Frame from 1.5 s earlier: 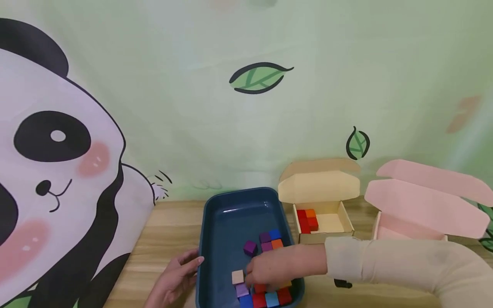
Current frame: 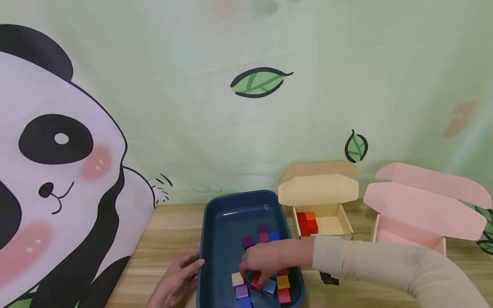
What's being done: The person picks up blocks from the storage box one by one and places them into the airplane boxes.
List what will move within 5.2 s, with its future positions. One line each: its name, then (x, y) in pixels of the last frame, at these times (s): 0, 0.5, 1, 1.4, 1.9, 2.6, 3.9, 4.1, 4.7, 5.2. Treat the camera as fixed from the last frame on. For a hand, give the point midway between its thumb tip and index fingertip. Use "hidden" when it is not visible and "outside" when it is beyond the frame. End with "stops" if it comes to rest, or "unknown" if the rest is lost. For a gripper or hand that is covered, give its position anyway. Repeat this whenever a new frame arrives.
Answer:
red cube block: (257, 281) (256, 284) (268, 243) (295, 217) (315, 215) (325, 220) (321, 227) stops
right hand: (247, 272) (251, 281) (264, 241) (289, 217) (308, 213) (316, 217) (314, 219) unknown

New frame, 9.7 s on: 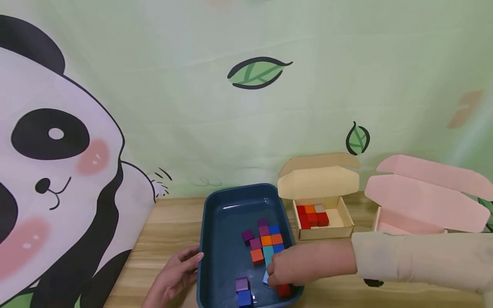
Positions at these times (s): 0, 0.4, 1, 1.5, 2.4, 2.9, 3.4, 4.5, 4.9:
red cube block: (284, 291) (280, 290) (274, 289) (290, 239) (331, 205) (329, 209) (327, 213) (311, 207) (311, 207)
right hand: (277, 276) (275, 286) (268, 278) (284, 234) (321, 200) unknown

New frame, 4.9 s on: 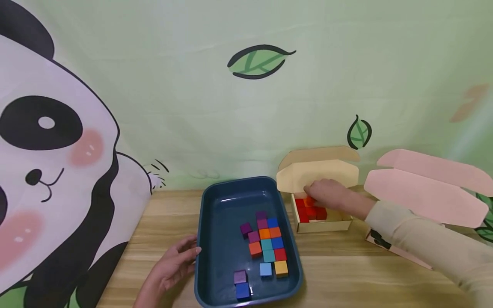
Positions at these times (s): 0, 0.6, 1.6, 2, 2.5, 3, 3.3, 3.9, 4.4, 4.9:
red cube block: (280, 255) (280, 255) (280, 255) (280, 255) (280, 255) (278, 257) (277, 259) (279, 241) (294, 219) (310, 206)
right hand: (305, 197) (308, 196) (308, 207) (303, 205) (273, 235) (271, 249) (270, 248) (270, 231) (284, 213) (306, 199)

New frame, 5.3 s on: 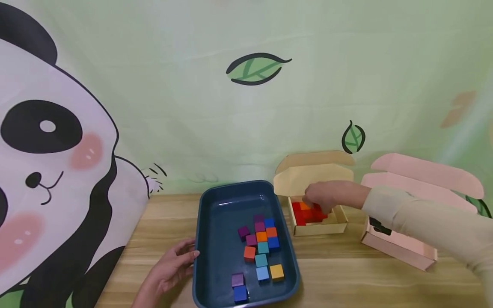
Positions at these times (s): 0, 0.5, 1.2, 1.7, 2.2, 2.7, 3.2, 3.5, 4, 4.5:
orange-red cube block: (250, 253) (250, 253) (250, 253) (250, 253) (250, 253) (249, 252) (248, 251) (255, 236) (282, 209) (306, 214)
right hand: (313, 207) (312, 219) (306, 211) (286, 211) (251, 244) (241, 254) (244, 245) (251, 232) (274, 208) (299, 209)

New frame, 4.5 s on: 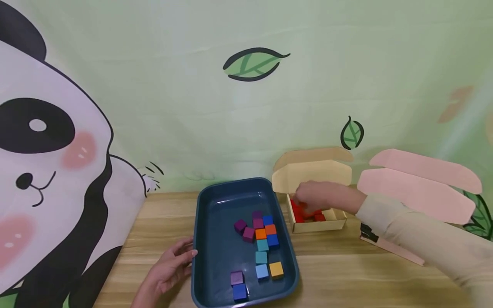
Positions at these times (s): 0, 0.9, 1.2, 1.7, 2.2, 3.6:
dark purple cube block: (240, 226) (240, 226) (240, 226) (240, 226) (240, 226) (250, 217)
right hand: (297, 206) (300, 208) (313, 208) (305, 210) (267, 214) (245, 214)

